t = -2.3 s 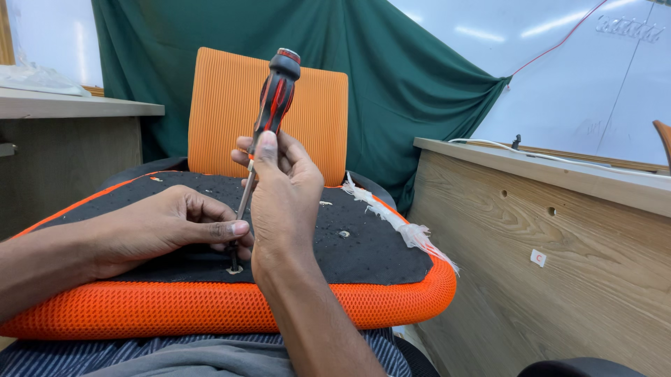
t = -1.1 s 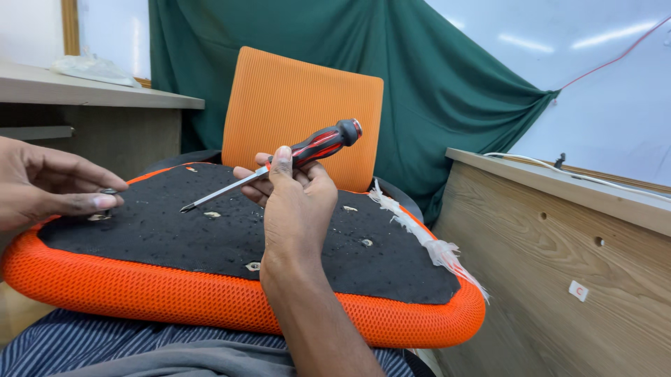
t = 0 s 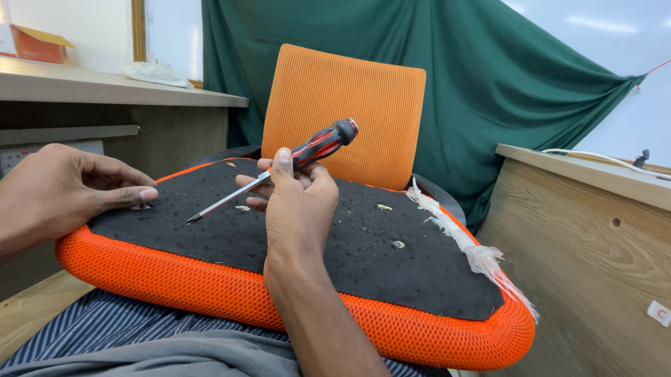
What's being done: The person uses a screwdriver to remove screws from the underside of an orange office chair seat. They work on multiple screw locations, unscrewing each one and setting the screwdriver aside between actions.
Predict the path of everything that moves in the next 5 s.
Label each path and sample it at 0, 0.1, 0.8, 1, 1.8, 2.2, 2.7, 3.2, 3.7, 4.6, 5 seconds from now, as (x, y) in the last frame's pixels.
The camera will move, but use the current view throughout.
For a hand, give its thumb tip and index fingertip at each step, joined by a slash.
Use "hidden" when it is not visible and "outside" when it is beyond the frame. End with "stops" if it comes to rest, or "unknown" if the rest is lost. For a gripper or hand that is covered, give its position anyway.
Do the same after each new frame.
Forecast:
red and black screwdriver: (283, 164) (282, 159) (276, 165) (276, 169) (274, 171) (274, 172) (273, 172) (274, 172) (274, 172) (240, 129) (205, 126)
small dark screw: (142, 201) (143, 201) (157, 203) (154, 202) (143, 199) (139, 201) (137, 201) (136, 201) (139, 202) (141, 197) (141, 195)
left hand: (151, 202)/(148, 191) (149, 199)/(151, 190) (152, 203)/(164, 194) (168, 212)/(171, 198) (134, 198)/(131, 190) (139, 196)/(140, 192) (138, 195)/(141, 189) (145, 197)/(156, 189) (139, 199)/(154, 188) (126, 204)/(142, 180) (134, 200)/(140, 188)
right hand: (286, 152)/(275, 158) (285, 147)/(274, 152) (276, 153)/(267, 158) (275, 156)/(267, 160) (274, 159)/(267, 165) (274, 160)/(267, 164) (273, 160)/(266, 163) (273, 160)/(266, 164) (275, 161)/(267, 165) (238, 116)/(239, 122) (189, 114)/(202, 122)

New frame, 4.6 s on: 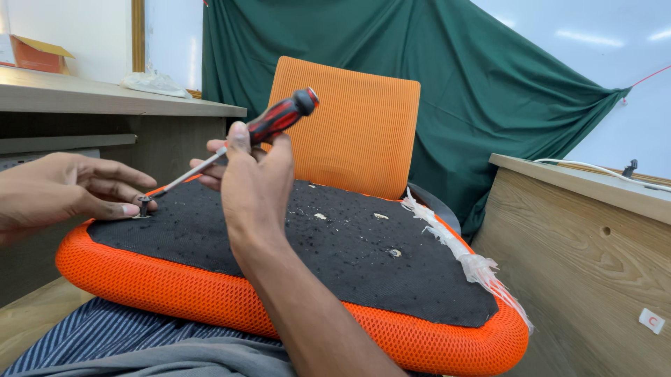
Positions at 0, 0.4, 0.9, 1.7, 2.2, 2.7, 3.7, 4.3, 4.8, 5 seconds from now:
red and black screwdriver: (242, 139) (208, 137) (200, 133) (178, 117) (161, 111) (179, 115) (169, 115) (187, 118) (150, 107) (150, 106)
left hand: (128, 212)/(144, 188) (136, 208)/(142, 197) (131, 212)/(140, 200) (138, 209)/(140, 203) (141, 179)/(144, 175) (144, 181)/(151, 186) (150, 180)/(154, 179) (154, 181)/(157, 174) (150, 174)/(158, 178) (155, 178)/(148, 183)
right hand: (240, 126)/(241, 132) (193, 125)/(205, 132) (182, 123)/(201, 129) (149, 110)/(175, 114) (135, 121)/(148, 129) (151, 144)/(150, 148) (145, 145)/(163, 156) (163, 111)/(179, 112) (152, 103)/(160, 87) (136, 109)/(163, 96)

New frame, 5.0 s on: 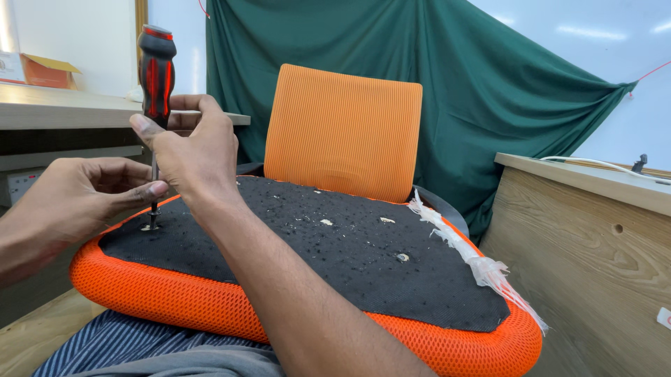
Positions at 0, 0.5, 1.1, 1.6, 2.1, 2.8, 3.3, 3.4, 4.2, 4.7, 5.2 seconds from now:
red and black screwdriver: (156, 119) (157, 121) (171, 125) (173, 125) (175, 127) (172, 127) (175, 128) (175, 128) (164, 125) (178, 130) (180, 131)
left hand: (162, 189)/(156, 194) (161, 178)/(172, 189) (161, 177)/(170, 193) (159, 181)/(166, 185) (163, 186)/(166, 193) (163, 178)/(173, 193) (161, 183)/(171, 189) (162, 178)/(172, 192) (157, 178)/(167, 190) (166, 187)/(160, 194) (171, 191)/(164, 200)
right hand: (143, 123)/(169, 109) (152, 106)/(156, 103) (157, 100)/(161, 99) (151, 104)/(164, 104) (140, 110)/(173, 120) (152, 117)/(169, 114) (148, 116)/(171, 119) (150, 113)/(165, 116) (155, 120)/(179, 110) (158, 111)/(166, 117) (152, 120)/(176, 125)

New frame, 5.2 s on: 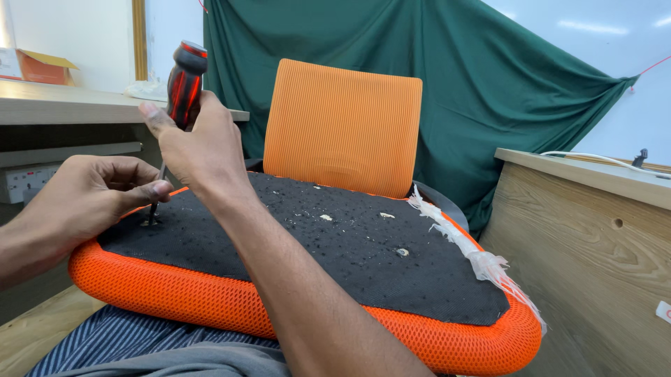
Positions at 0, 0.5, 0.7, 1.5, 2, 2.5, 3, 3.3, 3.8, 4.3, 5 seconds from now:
left hand: (169, 187)/(162, 196) (166, 191)/(159, 191) (160, 183)/(168, 192) (162, 186)/(156, 196) (157, 177)/(167, 191) (157, 177)/(172, 196) (161, 178)/(169, 193) (164, 188)/(158, 197) (158, 177)/(166, 193) (158, 176)/(167, 193) (164, 187)/(162, 196)

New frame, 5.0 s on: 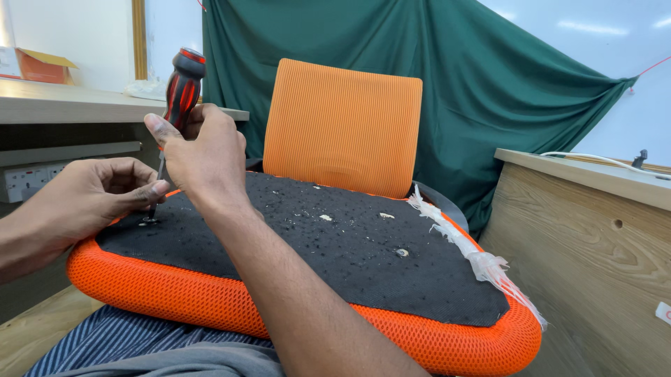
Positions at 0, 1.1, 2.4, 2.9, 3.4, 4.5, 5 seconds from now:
red and black screwdriver: (173, 130) (167, 130) (150, 126) (160, 130) (155, 126) (224, 202) (257, 152)
left hand: (163, 186)/(161, 196) (155, 178)/(165, 187) (144, 182)/(146, 189) (157, 192)/(162, 191) (154, 190)/(164, 192) (162, 169)/(194, 155) (142, 218)/(139, 237)
right hand: (151, 120)/(172, 126) (147, 124)/(174, 122) (141, 137)/(160, 128) (143, 140)/(165, 143) (133, 128)/(144, 126) (198, 204)/(209, 205) (236, 153)/(252, 156)

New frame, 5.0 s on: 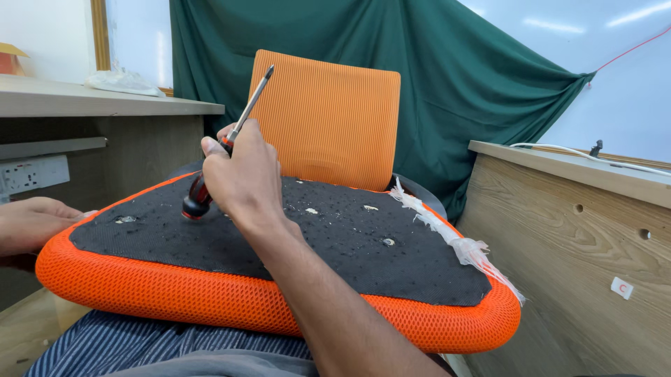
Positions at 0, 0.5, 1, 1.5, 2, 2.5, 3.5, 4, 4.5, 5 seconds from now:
red and black screwdriver: (228, 145) (172, 144) (139, 141) (138, 137) (148, 133) (144, 128) (140, 135) (144, 145) (149, 132) (154, 123)
left hand: (102, 218)/(99, 239) (96, 222)/(109, 244) (89, 227)/(96, 246) (89, 225)/(94, 246) (91, 221)/(96, 245) (94, 218)/(99, 246) (103, 221)/(103, 248) (100, 220)/(100, 249) (96, 217)/(94, 247) (94, 219)/(92, 251)
right hand: (205, 146)/(223, 149) (141, 158)/(167, 172) (111, 158)/(136, 180) (110, 161)/(134, 180) (119, 161)/(137, 177) (112, 164)/(132, 171) (108, 161)/(128, 171) (117, 167)/(142, 175) (119, 165)/(140, 176) (128, 153)/(146, 157)

